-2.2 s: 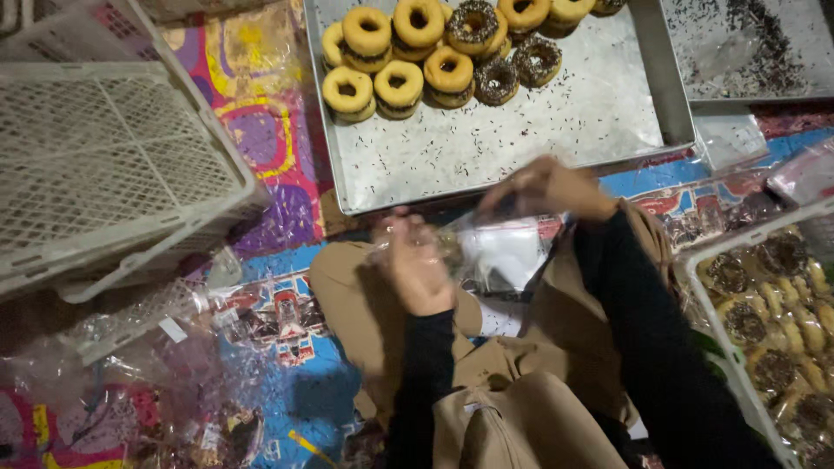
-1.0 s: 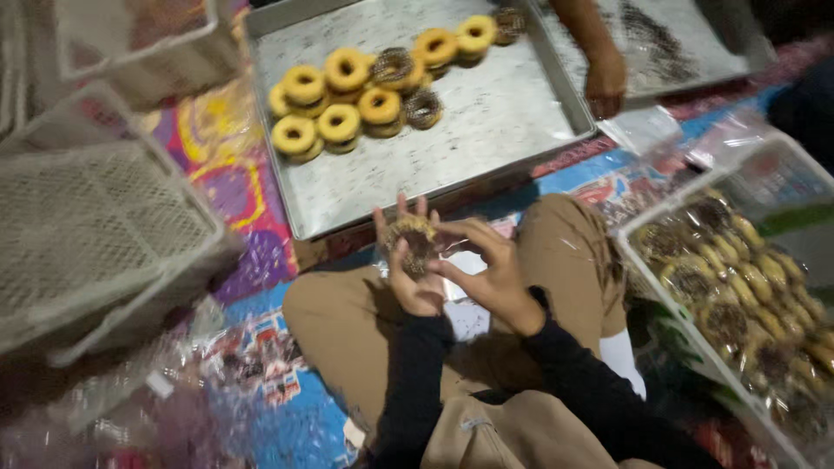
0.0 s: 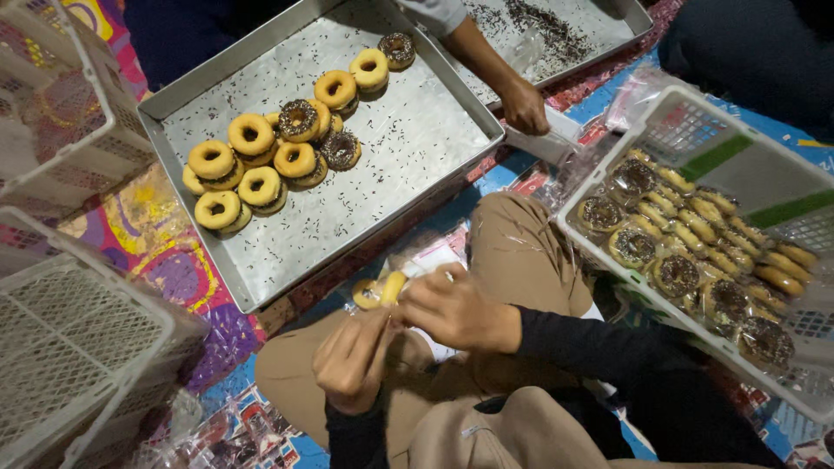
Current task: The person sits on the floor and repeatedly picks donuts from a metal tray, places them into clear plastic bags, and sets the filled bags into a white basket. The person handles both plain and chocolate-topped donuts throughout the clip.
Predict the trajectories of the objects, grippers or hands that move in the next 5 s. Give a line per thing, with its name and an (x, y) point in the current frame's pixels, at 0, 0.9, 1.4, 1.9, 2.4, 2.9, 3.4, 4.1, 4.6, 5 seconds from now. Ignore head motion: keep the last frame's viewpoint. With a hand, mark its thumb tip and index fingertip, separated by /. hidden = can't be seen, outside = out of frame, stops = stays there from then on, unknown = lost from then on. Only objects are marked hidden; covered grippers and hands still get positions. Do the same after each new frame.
bagged donut: (367, 294) (367, 294) (367, 294) (367, 294) (367, 294) (398, 278) (548, 228) hidden hidden hidden
chocolate sprinkle donut: (395, 289) (365, 385) (340, 397) (327, 354) (416, 328) (530, 228) (620, 211) (682, 203) hidden hidden
clear plastic bag: (395, 292) (365, 378) (338, 398) (331, 358) (415, 328) (529, 234) (608, 226) (677, 211) hidden hidden
left hand: (386, 320)/(376, 306) (326, 357)/(321, 356) (293, 374)/(289, 375) (317, 391)/(317, 395) (378, 319)/(368, 314) (410, 293)/(397, 273) (510, 221)/(544, 225) (556, 245)/(571, 242) (334, 353)/(300, 347) (443, 358)/(428, 343)
right hand: (418, 319)/(403, 301) (396, 366)/(386, 354) (461, 277)/(447, 252) (361, 347)/(367, 347) (432, 331)/(405, 308) (534, 246)/(544, 209) (620, 217)/(624, 195) (651, 232)/(692, 190) (584, 232)/(583, 204) (442, 284)/(436, 276)

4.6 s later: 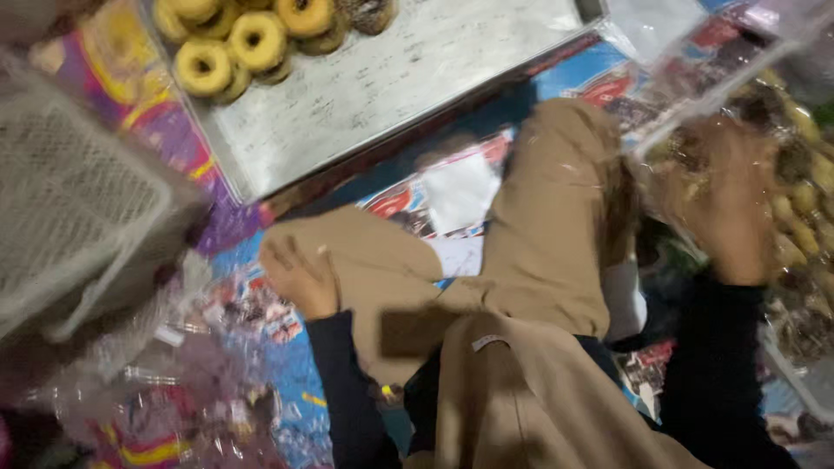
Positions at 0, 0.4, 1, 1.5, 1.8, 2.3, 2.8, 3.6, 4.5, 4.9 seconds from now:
chocolate sprinkle donut: (369, 12) (369, 12) (369, 12) (369, 12) (369, 12) (365, 9) (363, 219) (416, 258) (345, 341) (343, 227)
clear plastic bag: hidden (452, 189) (461, 186) (456, 194) (463, 165) (270, 177) (305, 163) (403, 264) (347, 338) (345, 225)
left hand: (330, 246)/(294, 234) (443, 271)/(431, 252) (476, 226)/(447, 201) (459, 179)/(452, 182) (483, 209)/(491, 190) (222, 187)/(236, 169) (238, 198)/(274, 157) (333, 270)/(344, 219) (321, 352)/(311, 354) (305, 254)/(306, 249)
right hand: (655, 173)/(671, 135) (461, 184)/(456, 173) (466, 176)/(462, 161) (460, 203)/(449, 198) (481, 213)/(460, 182) (371, 47)/outside (377, 243)/(377, 189) (405, 265)/(389, 241) (485, 211)/(471, 176) (385, 213)/(391, 204)

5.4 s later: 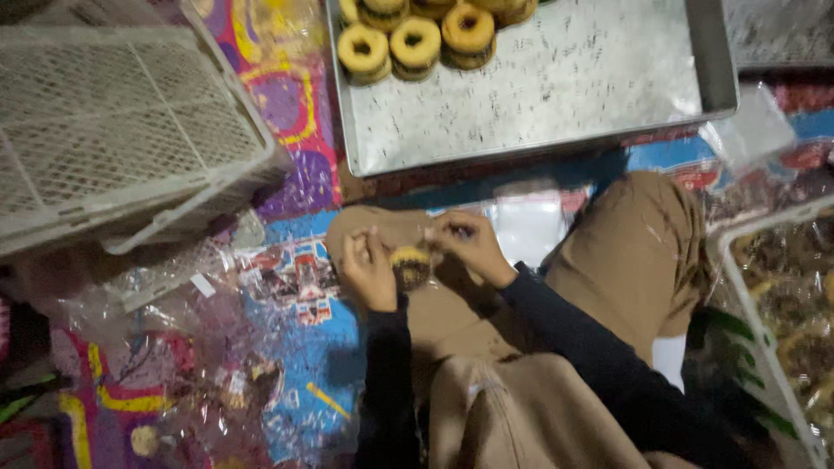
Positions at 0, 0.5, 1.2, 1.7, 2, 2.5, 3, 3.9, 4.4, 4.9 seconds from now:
chocolate sprinkle donut: (410, 267) (424, 220) (435, 199) (435, 199) (435, 199) (435, 199) (435, 199) (435, 199) hidden hidden
clear plastic bag: (410, 258) (421, 219) (434, 199) (434, 199) (434, 199) (434, 199) (434, 199) (434, 199) hidden hidden
chocolate sprinkle donut: outside outside outside outside outside (453, 230) (499, 247) (456, 261) (436, 267) (392, 234)
clear plastic bag: hidden (517, 207) (584, 206) (327, 240) (347, 227) (408, 195) (497, 225) (553, 310) (441, 242) (395, 225)
left hand: (373, 235)/(370, 237) (401, 220)/(395, 221) (559, 252)/(539, 210) (348, 224)/(315, 210) (342, 232)/(336, 194) (360, 195)/(398, 159) (476, 230)/(458, 191) (559, 314)/(574, 302) (405, 192)/(414, 197) (361, 212)/(360, 220)
right hand: (434, 242)/(432, 236) (522, 206)/(523, 192) (551, 216)/(583, 170) (572, 30)/outside (492, 2)/outside (463, 247)/(521, 150) (515, 248)/(572, 177) (595, 240)/(611, 233) (492, 198)/(481, 189) (428, 200)/(429, 211)

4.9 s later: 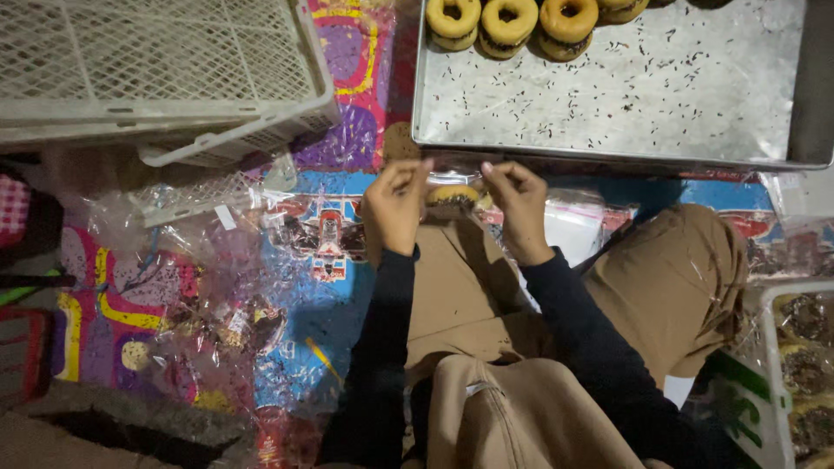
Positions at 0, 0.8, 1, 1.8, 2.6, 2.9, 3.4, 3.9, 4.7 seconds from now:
chocolate sprinkle donut: hidden (490, 187) (542, 214) hidden hidden hidden hidden hidden hidden
clear plastic bag: hidden (490, 187) (541, 216) hidden hidden hidden hidden hidden hidden
chocolate sprinkle donut: (452, 201) (592, 239) (625, 256) hidden hidden hidden hidden hidden hidden
clear plastic bag: (452, 193) (584, 238) (609, 254) hidden hidden hidden hidden hidden hidden
chocolate sprinkle donut: hidden hidden hidden hidden hidden hidden hidden outside (611, 264)
clear plastic bag: hidden hidden hidden hidden (567, 209) (587, 237) (456, 175) (411, 166) (587, 233)
left hand: (424, 171)/(419, 179) (494, 197)/(492, 176) (535, 212)/(537, 197) (629, 278)/(636, 287) (476, 233)/(476, 224) (601, 250)/(602, 246) (417, 144)/(429, 134) (380, 176)/(394, 158) (566, 239)/(547, 183)
right hand: (492, 176)/(488, 187) (586, 243)/(605, 216) (609, 256)/(623, 221) (801, 377)/outside (574, 212)/(578, 211) (597, 266)/(594, 253) (556, 53)/(565, 48) outside (630, 262)/(649, 244)

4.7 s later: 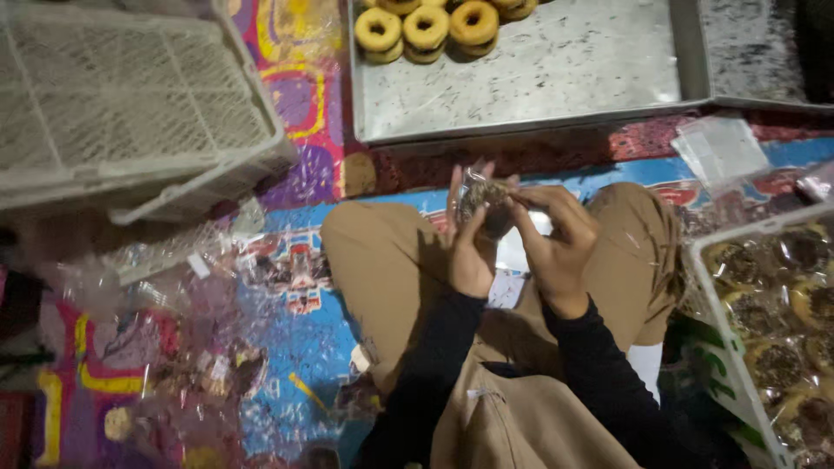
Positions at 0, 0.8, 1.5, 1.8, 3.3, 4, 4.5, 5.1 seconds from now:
chocolate sprinkle donut: (485, 206) (561, 241) (464, 218) (446, 258) (434, 208) stops
clear plastic bag: (480, 199) (558, 236) (466, 214) (447, 248) (434, 208) stops
golden donut with chocolate side: (473, 22) (473, 22) (473, 22) (473, 22) (473, 22) (473, 22) (473, 22) (447, 42)
clear plastic bag: hidden hidden hidden hidden (505, 239) (523, 221) (373, 188) (371, 184)
left hand: (475, 215)/(451, 175) (524, 244)/(526, 231) (440, 230)/(436, 223) (416, 203)/(418, 199) (474, 242)/(468, 221) (528, 213)/(533, 202) (328, 169)/(339, 159) (336, 176)/(343, 156)
right hand: (510, 208)/(517, 190) (547, 228)/(542, 219) (596, 220)/(602, 167) (466, 256)/(454, 219) (506, 233)/(503, 226) (541, 247)/(525, 220) (419, 82)/(430, 78) (444, 63)/(474, 44)

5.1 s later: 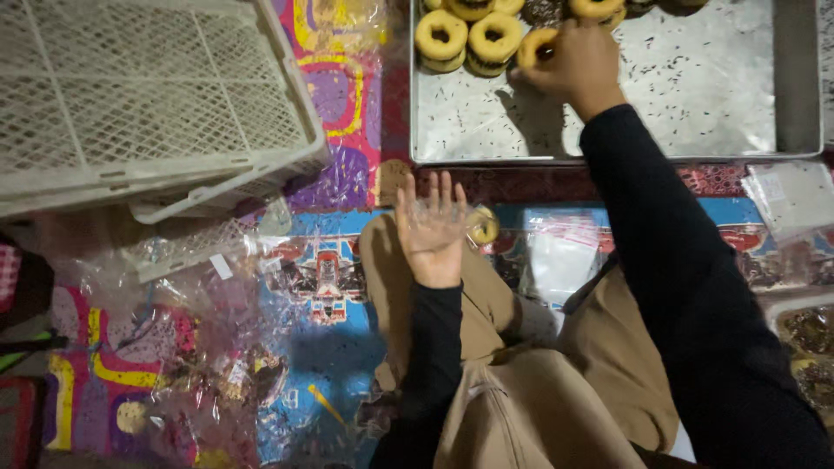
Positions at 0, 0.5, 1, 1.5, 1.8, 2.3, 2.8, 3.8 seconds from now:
golden donut with chocolate side: (538, 51) (573, 96) (550, 271) (544, 270) (615, 276) (654, 341) (612, 327) (516, 303)
clear plastic bag: (437, 216) (434, 237) (541, 262) (531, 258) (611, 263) (646, 338) (605, 334) (509, 298)
left hand: (398, 204)/(409, 181) (394, 216)/(418, 191) (480, 257)/(508, 182) (527, 266)/(494, 186) (519, 262)/(527, 228) (605, 329)/(607, 318) (588, 359)/(616, 346) (470, 267)/(465, 253)
right hand: (528, 72)/(567, 53) (549, 118)/(587, 80) (556, 299)/(589, 269) (571, 299)/(587, 271) (608, 284)/(615, 274) (689, 346)/(678, 329) (626, 347)/(608, 326) (524, 315)/(525, 286)

